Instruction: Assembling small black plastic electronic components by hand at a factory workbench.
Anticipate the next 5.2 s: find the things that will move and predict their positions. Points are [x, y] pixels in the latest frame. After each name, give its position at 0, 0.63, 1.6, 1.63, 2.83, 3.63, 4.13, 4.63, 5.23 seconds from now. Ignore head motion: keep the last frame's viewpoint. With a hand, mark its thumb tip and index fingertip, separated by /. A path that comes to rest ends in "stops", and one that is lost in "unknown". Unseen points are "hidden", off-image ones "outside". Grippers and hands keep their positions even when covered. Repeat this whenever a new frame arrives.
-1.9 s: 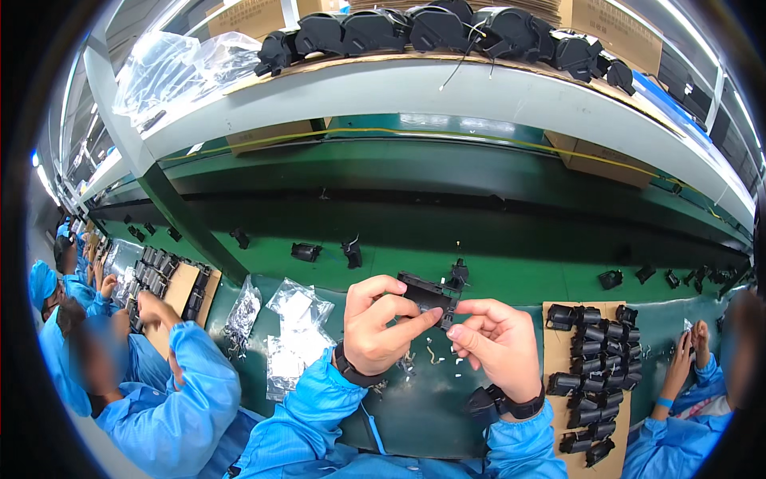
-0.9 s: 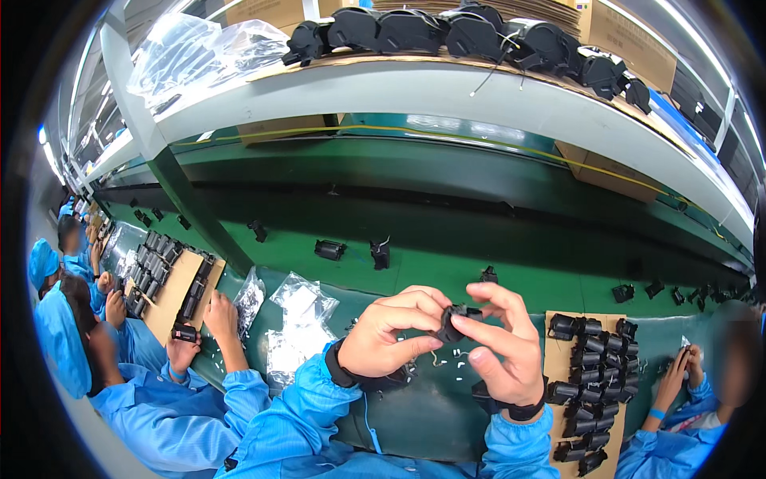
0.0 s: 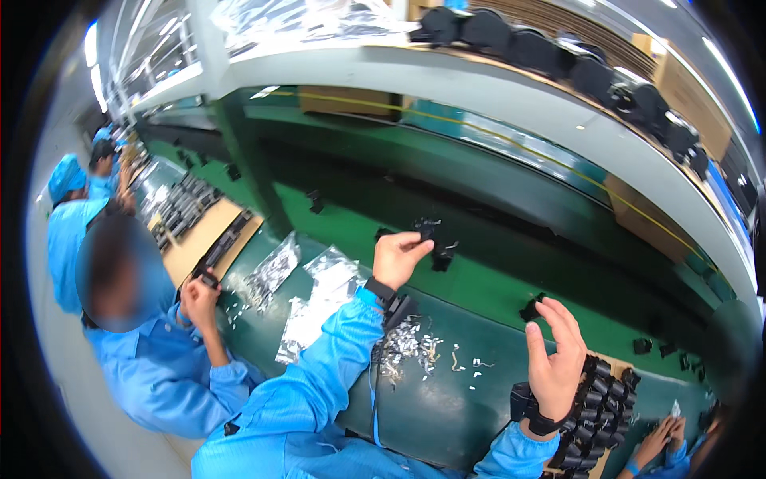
black plastic housing: [425, 231] [410, 224] [517, 286] stops
small flex cable: hidden hidden hidden hidden hidden hidden [498, 297] [490, 295] [482, 294]
left hand: [434, 243]/[429, 243] [403, 239]/[399, 234] [510, 337]/[517, 321] [509, 336]/[515, 320] [514, 324]/[518, 313] [498, 304]/[502, 294] [480, 309]/[488, 295] [475, 293]/[479, 275] [470, 302]/[469, 296]
right hand: [538, 329]/[545, 310] [477, 350]/[480, 329] [425, 361]/[418, 344] [425, 360]/[418, 344] [438, 367]/[441, 345] [431, 358]/[427, 341] [432, 326]/[433, 323] [490, 287]/[489, 283] [491, 293]/[491, 289]

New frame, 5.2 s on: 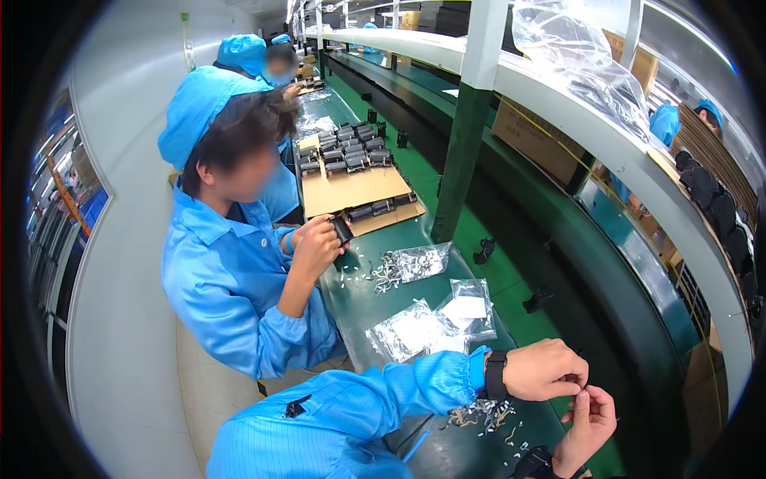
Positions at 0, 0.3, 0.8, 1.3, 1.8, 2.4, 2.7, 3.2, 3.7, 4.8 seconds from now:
black plastic housing: hidden outside outside outside outside outside outside outside [591, 446] [588, 395]
small flex cable: [583, 389] [578, 395] [587, 401] [588, 410] hidden hidden hidden hidden hidden [569, 447]
left hand: [574, 391]/[575, 386] [575, 394]/[578, 390] [579, 401]/[587, 397] [576, 405]/[584, 401] [579, 410]/[575, 411] outside [564, 434]/[562, 432] [561, 448]/[565, 443] [557, 469]/[607, 415] [595, 361]/[594, 389]
right hand: [587, 392]/[588, 388] [574, 403]/[583, 397] [585, 404]/[588, 397] [598, 412]/[598, 410] [537, 463]/[540, 459] outside outside outside [544, 471]/[612, 475] [564, 465]/[575, 447]

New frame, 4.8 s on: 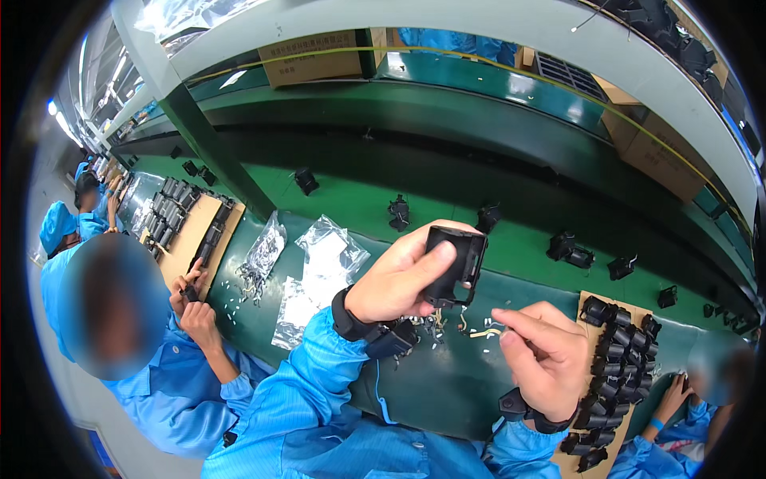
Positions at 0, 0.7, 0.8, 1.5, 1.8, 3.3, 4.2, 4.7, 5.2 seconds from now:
black plastic housing: [454, 266] [471, 310] [473, 309] [469, 296] [466, 288] [462, 281] [498, 296] [503, 304] [493, 295]
small flex cable: [493, 321] [485, 337] [480, 341] [482, 331] [473, 327] [455, 318] [478, 312] [482, 316] [480, 302]
left hand: [432, 227]/[475, 245] [473, 283]/[484, 291] [474, 282]/[485, 290] [462, 262]/[479, 276] [455, 249]/[476, 269] [457, 250]/[471, 261] [490, 331]/[522, 264] [489, 339]/[520, 264] [483, 307]/[509, 258]
right hand: [505, 340]/[499, 317] [489, 344]/[517, 286] [485, 345]/[512, 289] [478, 342]/[503, 291] [481, 328]/[502, 288] [459, 332]/[465, 303] [492, 333]/[494, 306] [495, 339]/[493, 317] [489, 334]/[491, 321]

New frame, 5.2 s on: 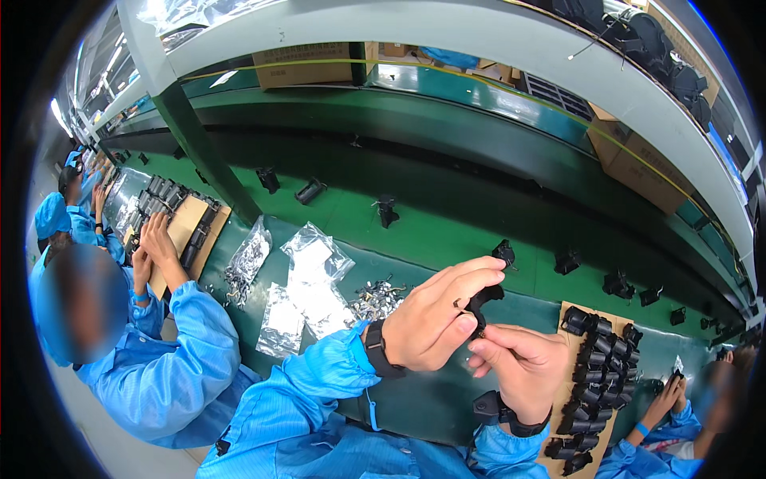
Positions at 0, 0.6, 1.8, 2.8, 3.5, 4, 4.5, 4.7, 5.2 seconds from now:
black plastic housing: [481, 307] [470, 296] [449, 271] [446, 262] [447, 266] [458, 285] [460, 296] [457, 294] [455, 286]
small flex cable: [467, 313] [471, 309] [489, 307] [485, 293] [487, 286] [484, 290] [481, 295] hidden hidden
left hand: [471, 317]/[496, 271] [461, 326]/[489, 279] [459, 302]/[471, 292] [453, 294]/[471, 288] [463, 306]/[470, 295] [465, 321]/[468, 302] [462, 311]/[471, 297] stops
right hand: [475, 344]/[477, 331] [461, 340]/[474, 326] [485, 319]/[481, 317] [484, 304]/[483, 296] [490, 293]/[492, 289] [488, 308]/[485, 293] [500, 307]/[503, 290] [489, 311]/[496, 293] [476, 318]/[484, 299]

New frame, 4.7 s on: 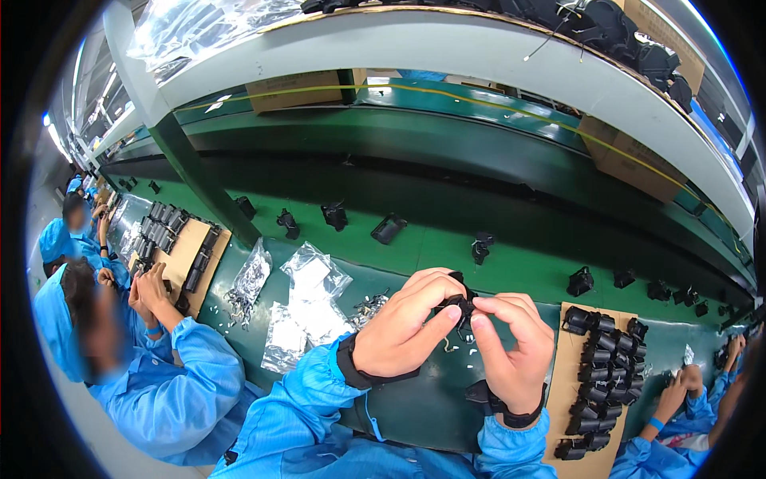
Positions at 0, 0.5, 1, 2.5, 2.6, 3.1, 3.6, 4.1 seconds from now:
black plastic housing: [458, 303] [455, 295] [470, 258] [293, 217] stops
left hand: [454, 313]/[459, 306] [453, 312]/[458, 306] [463, 289]/[468, 265] [516, 429]/[514, 412] [514, 408]/[522, 386] [454, 273]/[452, 260] [456, 315]/[460, 306] [455, 309]/[468, 287]
right hand: [479, 316]/[484, 298] [466, 323]/[472, 304] [479, 294]/[496, 258] [436, 311]/[439, 307] [440, 304]/[443, 301] [486, 298]/[491, 284] [475, 309]/[482, 298] [477, 302]/[486, 289]

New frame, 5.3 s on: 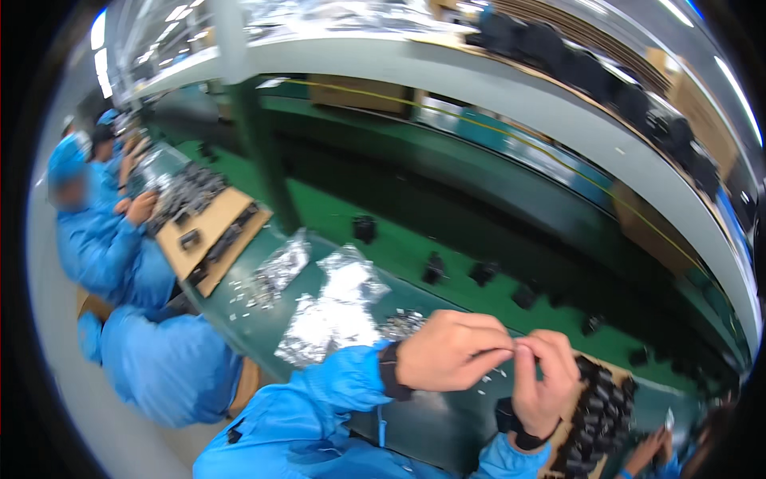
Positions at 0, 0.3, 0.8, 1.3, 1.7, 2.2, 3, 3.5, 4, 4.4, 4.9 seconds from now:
black plastic housing: [585, 368] [585, 368] [585, 368] [580, 369] [520, 347] [513, 336] [525, 344] [516, 329] stops
small flex cable: [513, 345] [519, 364] [512, 407] [508, 396] [505, 388] [500, 376] [505, 370] [505, 362] [498, 356] [495, 354] [504, 344]
left hand: [506, 355]/[512, 348] [512, 367]/[517, 363] [517, 398]/[508, 409] [523, 374]/[531, 375] [517, 333]/[533, 332] [505, 324]/[520, 299] [522, 346]/[520, 323] [507, 312]/[516, 310] [505, 305]/[512, 310] [504, 307]/[512, 314] [511, 361]/[523, 281]
right hand: [524, 349]/[525, 341] [544, 379]/[544, 375] [514, 407]/[525, 395] [572, 367]/[601, 352] [523, 384]/[549, 349] [514, 388]/[520, 381] [514, 384]/[519, 376] [504, 377]/[509, 372] [503, 366]/[508, 357] [495, 363]/[497, 349] [522, 349]/[511, 341]

